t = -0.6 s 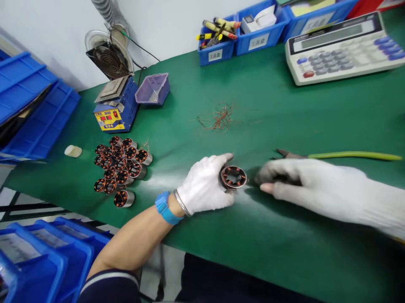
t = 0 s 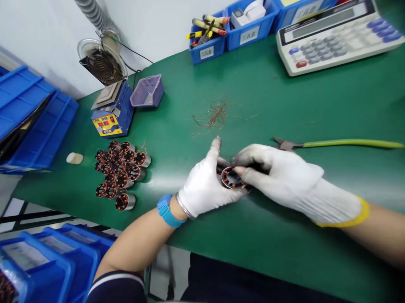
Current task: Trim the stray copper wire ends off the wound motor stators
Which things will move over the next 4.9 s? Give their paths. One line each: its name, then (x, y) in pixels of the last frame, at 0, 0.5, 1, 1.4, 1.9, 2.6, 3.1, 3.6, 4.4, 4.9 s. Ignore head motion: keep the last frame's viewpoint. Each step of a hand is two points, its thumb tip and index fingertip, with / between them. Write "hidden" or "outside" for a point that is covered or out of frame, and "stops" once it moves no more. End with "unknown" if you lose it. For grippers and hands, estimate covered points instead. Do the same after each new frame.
copper-wound motor stator: (233, 178) (231, 179) (234, 182) (232, 179) (228, 179) (233, 182) (223, 179) (224, 181) (232, 184) (241, 185)
left hand: (247, 190)/(217, 137) (234, 175)/(212, 176) (226, 194)/(234, 184) (214, 198)/(215, 200) (249, 187)/(220, 148) (248, 195)/(218, 140) (237, 189)/(229, 150) (241, 199)/(225, 156) (233, 187)/(236, 180) (240, 190)/(238, 185)
right hand: (240, 164)/(238, 163) (240, 169)/(251, 175) (240, 169)/(249, 174) (241, 167)/(251, 174) (246, 162)/(251, 165) (256, 163)/(260, 167) (271, 174)/(275, 175) (244, 181)/(239, 180) (242, 179)/(261, 191) (240, 196)/(250, 195)

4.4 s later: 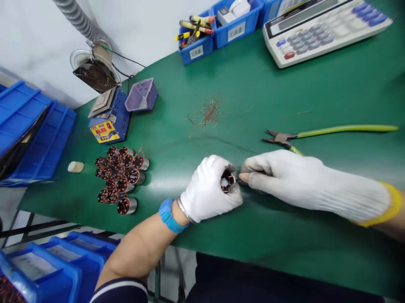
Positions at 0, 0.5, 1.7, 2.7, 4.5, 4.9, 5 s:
copper-wound motor stator: (228, 180) (239, 181) (235, 185) (233, 202) (205, 168) (208, 170) (208, 171)
left hand: (231, 184)/(233, 177) (238, 185)/(236, 181) (227, 180)/(219, 183) (228, 180)/(236, 177) (213, 167)/(213, 171) (218, 169)/(219, 174) (219, 169)/(220, 175)
right hand: (239, 174)/(259, 185) (238, 192)/(249, 190) (249, 185)/(282, 199) (254, 199)/(266, 205) unknown

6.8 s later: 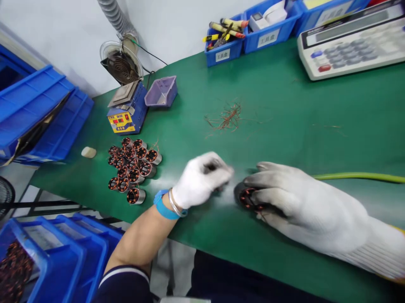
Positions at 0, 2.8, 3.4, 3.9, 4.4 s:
copper-wound motor stator: (247, 196) (264, 197) (247, 198) (249, 197) (249, 205)
left hand: (237, 168)/(221, 175) (232, 159)/(224, 158) (250, 197)/(238, 191) (254, 198)/(237, 194) (257, 195)/(242, 162)
right hand: (263, 201)/(252, 204) (263, 208)/(241, 172) (267, 200)/(261, 200) (252, 179)/(253, 174) (270, 223)/(269, 201)

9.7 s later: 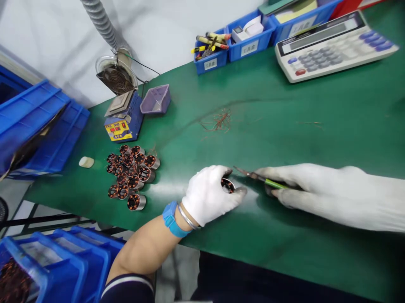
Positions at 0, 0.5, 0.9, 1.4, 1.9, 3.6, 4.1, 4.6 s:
copper-wound motor stator: (228, 187) (222, 188) (321, 191) outside hidden hidden hidden hidden
copper-wound motor stator: (136, 202) (136, 202) (136, 202) (136, 202) (136, 202) (136, 202) (133, 207) (235, 182)
left hand: (243, 189)/(232, 175) (197, 142)/(193, 142) (205, 144)/(194, 141) (215, 149)/(201, 145) (222, 154)/(205, 150) (235, 172)/(229, 159) (146, 208)/(119, 201) (254, 196)/(221, 157)

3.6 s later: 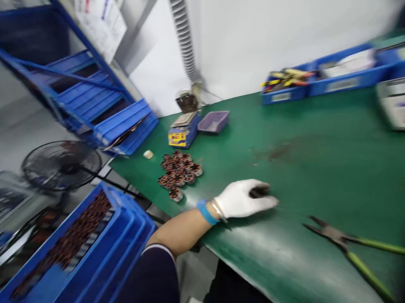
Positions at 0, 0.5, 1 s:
copper-wound motor stator: (176, 194) (171, 195) (273, 213)
left hand: (274, 203)/(272, 189) (181, 200)/(164, 186) (289, 233)/(264, 185)

